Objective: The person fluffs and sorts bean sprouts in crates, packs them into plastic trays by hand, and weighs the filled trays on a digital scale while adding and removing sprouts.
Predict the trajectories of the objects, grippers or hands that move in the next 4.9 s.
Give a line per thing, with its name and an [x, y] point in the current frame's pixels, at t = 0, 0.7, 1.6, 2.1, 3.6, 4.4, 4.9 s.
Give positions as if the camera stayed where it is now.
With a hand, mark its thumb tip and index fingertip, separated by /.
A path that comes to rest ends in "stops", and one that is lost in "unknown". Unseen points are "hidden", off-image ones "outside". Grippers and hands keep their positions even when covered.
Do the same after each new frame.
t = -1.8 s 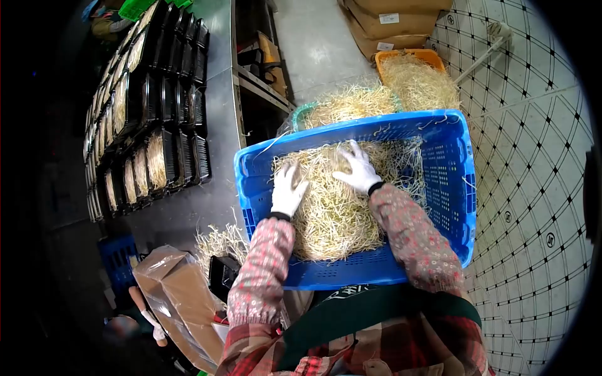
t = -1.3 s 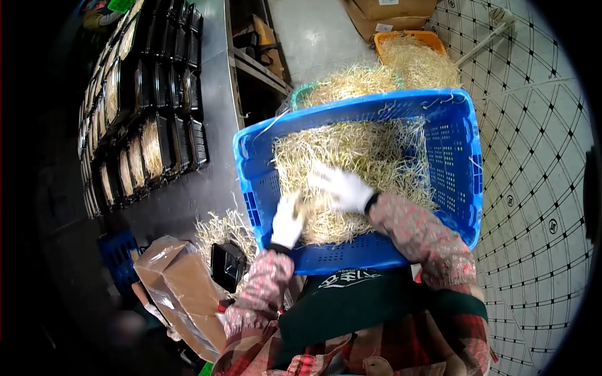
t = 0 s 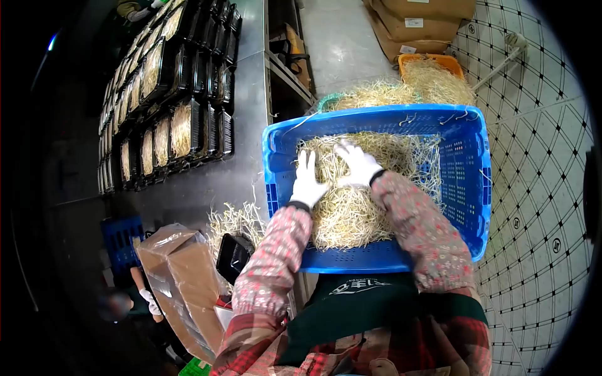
handful of bean sprouts: hidden hidden hidden hidden [344, 205] [374, 186] [361, 198]
left hand: [330, 185]/[312, 151] [328, 184]/[316, 164] [334, 218]/[325, 199] [340, 229]/[331, 214] [332, 237]/[334, 213] [321, 227]/[321, 221] [267, 252]/[262, 245]
right hand: [341, 184]/[337, 145] [330, 163]/[329, 143] [360, 214]/[365, 185] [346, 226]/[334, 197] [355, 218]/[349, 181] [388, 188]/[381, 181] [354, 216]/[364, 169]

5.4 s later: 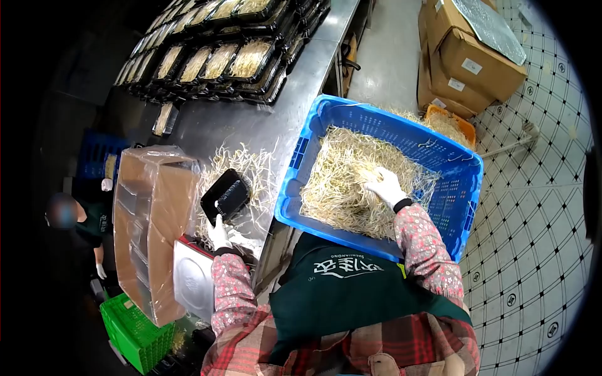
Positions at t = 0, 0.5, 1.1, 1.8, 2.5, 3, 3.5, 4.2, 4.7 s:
black plastic tray: [226, 196] [303, 173] [285, 183] [266, 207] [194, 265] [189, 269] [186, 272] stops
handful of bean sprouts: [371, 178] [344, 156] [284, 183] [266, 207] [196, 265] [185, 269] [183, 273] stops
left hand: [219, 215]/[213, 218] [268, 183]/[268, 163] [257, 214]/[247, 200] [247, 247]/[240, 233] [180, 298]/[168, 298] [173, 282]/[163, 278] [301, 212]/[296, 195] [314, 191]/[312, 199] [319, 180]/[322, 186]
right hand: [366, 186]/[369, 171] [357, 181]/[351, 151] [335, 164]/[329, 149] [260, 246]/[260, 241] [154, 255]/[153, 254] [184, 273]/[169, 264] [376, 212]/[377, 197] [347, 152]/[362, 138] [346, 154]/[357, 138]

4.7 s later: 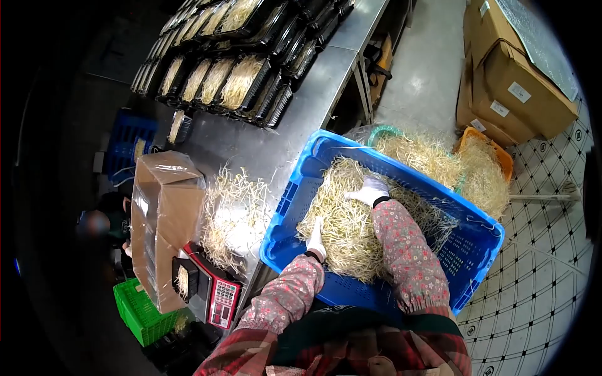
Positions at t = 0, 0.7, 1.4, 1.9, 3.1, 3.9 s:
large clump of bean sprouts: [348, 222] [357, 224] [383, 239] [404, 244] [404, 238] [401, 246]
left hand: [317, 216]/[323, 219] [337, 218]/[325, 233] [374, 241]/[335, 227] [391, 245]/[384, 236] [391, 228]/[366, 218] [389, 245]/[374, 242]
right hand: [347, 196]/[367, 174] [361, 213]/[385, 192] [414, 236]/[420, 227] [425, 253]/[430, 242] [431, 229]/[446, 230] [423, 232]/[441, 228]

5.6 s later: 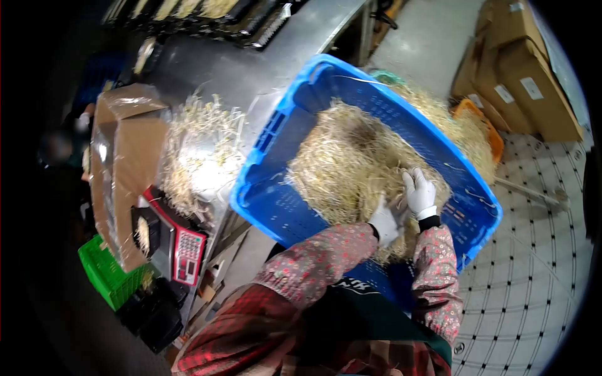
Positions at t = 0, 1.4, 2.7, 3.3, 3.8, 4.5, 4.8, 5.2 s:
large clump of bean sprouts: [381, 188] [381, 197] [370, 179] [390, 179] [392, 182] [394, 186] [389, 192] [382, 195]
left hand: [398, 227]/[406, 207] [349, 197]/[347, 201] [349, 171]/[344, 141] [351, 134]/[355, 123] [343, 155]/[343, 140] [353, 135]/[352, 120] [348, 130]/[343, 116] [279, 172]/[287, 164]
right hand: [405, 174]/[409, 173] [387, 256]/[384, 250] [389, 152]/[398, 142] [347, 155]/[356, 143] [347, 127]/[361, 116] [362, 156]/[368, 139] [408, 204]/[444, 196] [411, 206]/[441, 185]

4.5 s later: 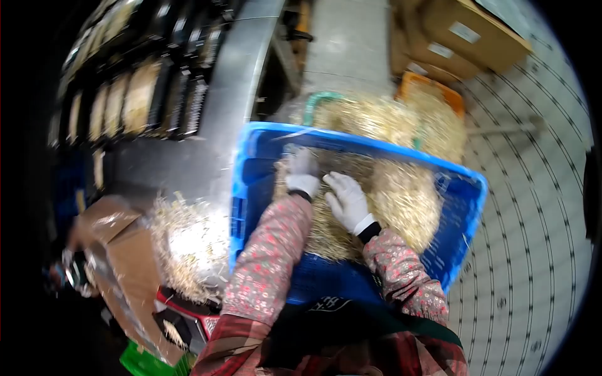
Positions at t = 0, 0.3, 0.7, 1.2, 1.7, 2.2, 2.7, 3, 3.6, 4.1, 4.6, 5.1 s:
large clump of bean sprouts: [372, 205] [367, 214] [364, 215] [364, 213] [386, 242] [348, 208] [346, 207] [350, 209] [353, 202] stops
left hand: [315, 171]/[308, 157] [307, 174]/[298, 161] [262, 248]/[266, 235] [250, 277]/[254, 264] [275, 254]/[280, 238] [294, 197]/[283, 195] [318, 219]/[304, 209] [300, 221]/[306, 183] [319, 202]/[332, 176] [313, 233]/[326, 211] [315, 247]/[331, 213] [332, 208]/[328, 181]
right hand: [329, 197]/[328, 178] [391, 218]/[421, 197] [396, 214]/[415, 182] [405, 207]/[413, 181] [406, 236]/[423, 193] [374, 196]/[387, 176] [364, 198]/[372, 181] [379, 190]/[397, 179] [342, 229]/[355, 198] [365, 209]/[367, 176] [360, 238]/[378, 204] [376, 207]/[374, 183]

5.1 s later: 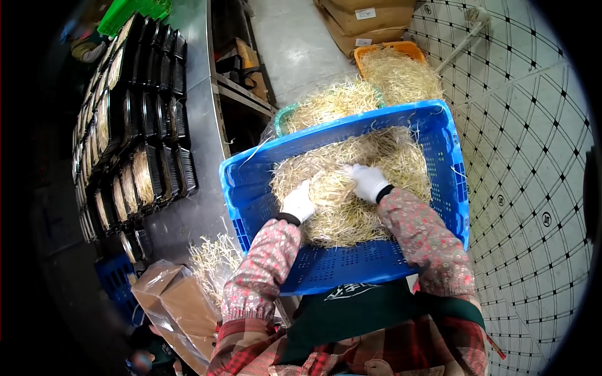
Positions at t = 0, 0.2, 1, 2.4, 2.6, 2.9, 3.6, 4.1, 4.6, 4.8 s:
black plastic tray: [233, 354] [233, 354] [233, 354] [233, 354] [233, 354] [233, 354] [233, 354] [235, 350] [233, 367] [234, 371]
large clump of bean sprouts: [343, 188] [340, 193] [347, 188] [332, 199] [332, 199] [332, 199] [332, 199] [332, 199] hidden hidden
handful of bean sprouts: hidden hidden hidden [322, 176] [331, 170] [330, 185] [337, 193] [328, 187] [215, 365] [222, 363]
left hand: [321, 199]/[309, 179] [307, 216]/[307, 197] [329, 202]/[325, 156] [288, 245]/[288, 231] [277, 261]/[280, 248] [282, 287]/[284, 273] [248, 375]/outside [245, 358]/[245, 360] [237, 375]/outside outside/[225, 375]
right hand: [358, 182]/[347, 162] [365, 160]/[364, 147] [352, 200]/[350, 168] [328, 194]/[332, 158] [333, 190]/[339, 149] [332, 200]/[332, 166] [347, 204]/[329, 181] [341, 191]/[313, 165] [219, 360]/[203, 365] [232, 364]/[227, 366]

